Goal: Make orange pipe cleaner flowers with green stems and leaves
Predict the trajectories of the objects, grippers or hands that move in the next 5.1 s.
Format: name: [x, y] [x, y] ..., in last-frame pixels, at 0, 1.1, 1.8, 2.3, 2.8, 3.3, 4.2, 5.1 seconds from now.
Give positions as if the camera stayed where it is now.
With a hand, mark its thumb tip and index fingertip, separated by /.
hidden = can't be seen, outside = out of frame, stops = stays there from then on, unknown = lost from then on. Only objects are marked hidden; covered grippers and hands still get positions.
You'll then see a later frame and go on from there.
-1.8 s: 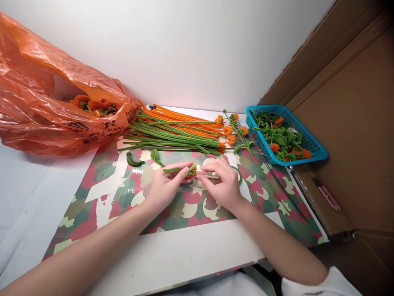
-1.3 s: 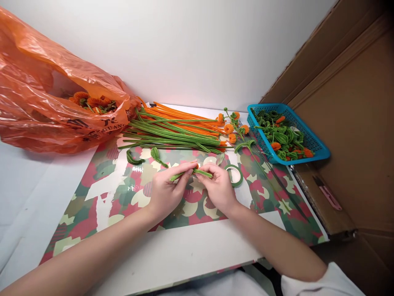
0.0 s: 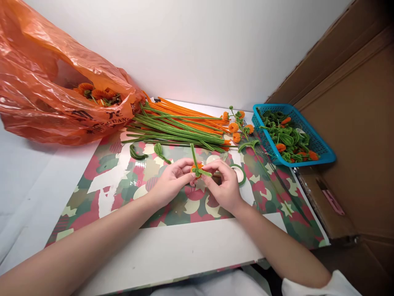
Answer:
orange pipe cleaner flower with green stem: [197, 169] [198, 171] [201, 168] [204, 166] [202, 166] [201, 166] [201, 167] [201, 172]
left hand: [200, 174]/[200, 166] [199, 175]/[203, 167] [198, 175]/[197, 171] [197, 172]/[201, 171] [200, 172]/[198, 175] [200, 171]/[198, 176] [201, 172]/[196, 172] [199, 175]/[204, 169]

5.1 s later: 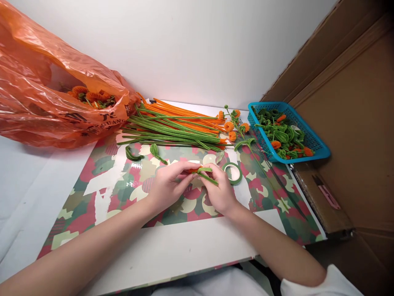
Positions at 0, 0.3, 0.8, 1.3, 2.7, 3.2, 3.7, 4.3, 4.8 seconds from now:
left hand: [194, 174]/[199, 168] [196, 173]/[196, 166] [200, 181]/[198, 174] [195, 166]/[190, 172] [200, 177]/[194, 170] [197, 170]/[194, 174] [196, 171]/[193, 175] [197, 171]/[194, 173] [196, 174]/[197, 173]
right hand: [199, 172]/[198, 177] [206, 164]/[204, 161] [200, 170]/[200, 172] [199, 173]/[197, 175] [197, 173]/[195, 174] [201, 173]/[200, 176] [197, 179]/[199, 176] [201, 176]/[194, 178] [203, 173]/[196, 178]

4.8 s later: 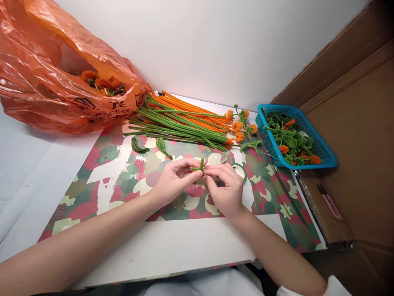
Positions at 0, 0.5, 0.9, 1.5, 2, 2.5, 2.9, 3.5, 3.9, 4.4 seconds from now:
left hand: [203, 172]/[203, 171] [203, 168]/[196, 171] [203, 164]/[195, 172] [200, 166]/[193, 175] [199, 174]/[198, 180] [201, 171]/[202, 179] [198, 168]/[198, 176] [198, 172]/[195, 184] [199, 174]/[199, 184] [199, 176]/[200, 183]
right hand: [209, 172]/[202, 176] [208, 173]/[206, 177] [207, 174]/[208, 180] [204, 171]/[216, 176] [213, 173]/[214, 184] [207, 171]/[220, 175] [216, 163]/[221, 163] [206, 171]/[203, 174] [209, 171]/[205, 176] [207, 175]/[209, 179]

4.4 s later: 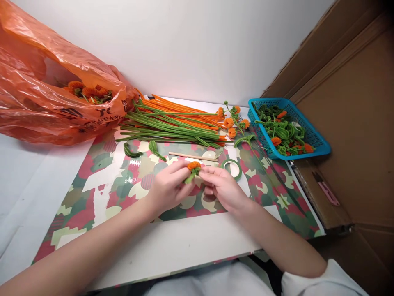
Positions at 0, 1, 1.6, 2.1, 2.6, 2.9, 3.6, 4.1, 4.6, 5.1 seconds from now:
left hand: [191, 175]/[194, 182] [194, 174]/[193, 181] [195, 170]/[193, 173] [195, 170]/[191, 176] [194, 170]/[191, 173] [195, 167]/[191, 174] [196, 169]/[192, 173] [194, 167]/[190, 171] stops
right hand: [199, 173]/[202, 177] [199, 171]/[202, 178] [199, 173]/[202, 185] [196, 174]/[202, 187] [197, 172]/[199, 183] [197, 172]/[202, 181] [199, 165]/[197, 164] [197, 170]/[199, 181] [198, 169]/[203, 176] [197, 167]/[202, 178]

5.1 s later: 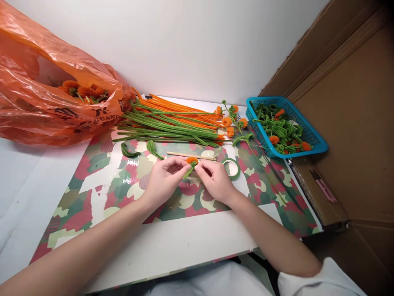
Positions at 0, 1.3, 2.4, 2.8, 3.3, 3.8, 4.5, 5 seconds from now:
orange pipe cleaner flower with green stem: [192, 164] [192, 173] [190, 177] [192, 179] [188, 191] [188, 187] [186, 190] [188, 183]
left hand: [192, 167]/[190, 169] [197, 173]/[196, 167] [194, 180]/[193, 181] [197, 183]/[195, 184] [196, 186]/[192, 184] [195, 183]/[191, 182] [194, 185]/[192, 184] [192, 190]/[192, 186]
right hand: [195, 167]/[201, 177] [196, 177]/[201, 185] [197, 178]/[201, 187] [201, 183]/[199, 186] [201, 177]/[199, 185] [200, 179]/[199, 186] [199, 185]/[192, 191] [195, 186]/[195, 190]

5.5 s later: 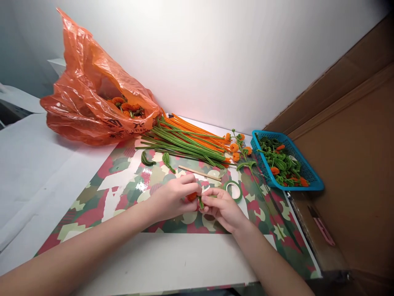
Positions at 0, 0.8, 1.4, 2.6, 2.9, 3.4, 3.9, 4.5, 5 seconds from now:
orange pipe cleaner flower with green stem: [196, 197] [202, 195] [193, 188] [194, 193] [200, 192] [192, 190] [200, 193] [193, 192] [199, 191]
left hand: [195, 199]/[196, 201] [197, 200]/[192, 208] [198, 193]/[196, 190] [194, 197]/[196, 197] [196, 196]/[194, 205] [196, 195]/[194, 192] [195, 193]/[193, 201] [195, 195]/[196, 195] [195, 196]/[196, 202]
right hand: [201, 198]/[204, 199] [202, 195]/[204, 201] [209, 191]/[201, 193] [203, 198]/[200, 199] [202, 195]/[205, 200] [206, 192]/[200, 195] [203, 196]/[202, 197] stops

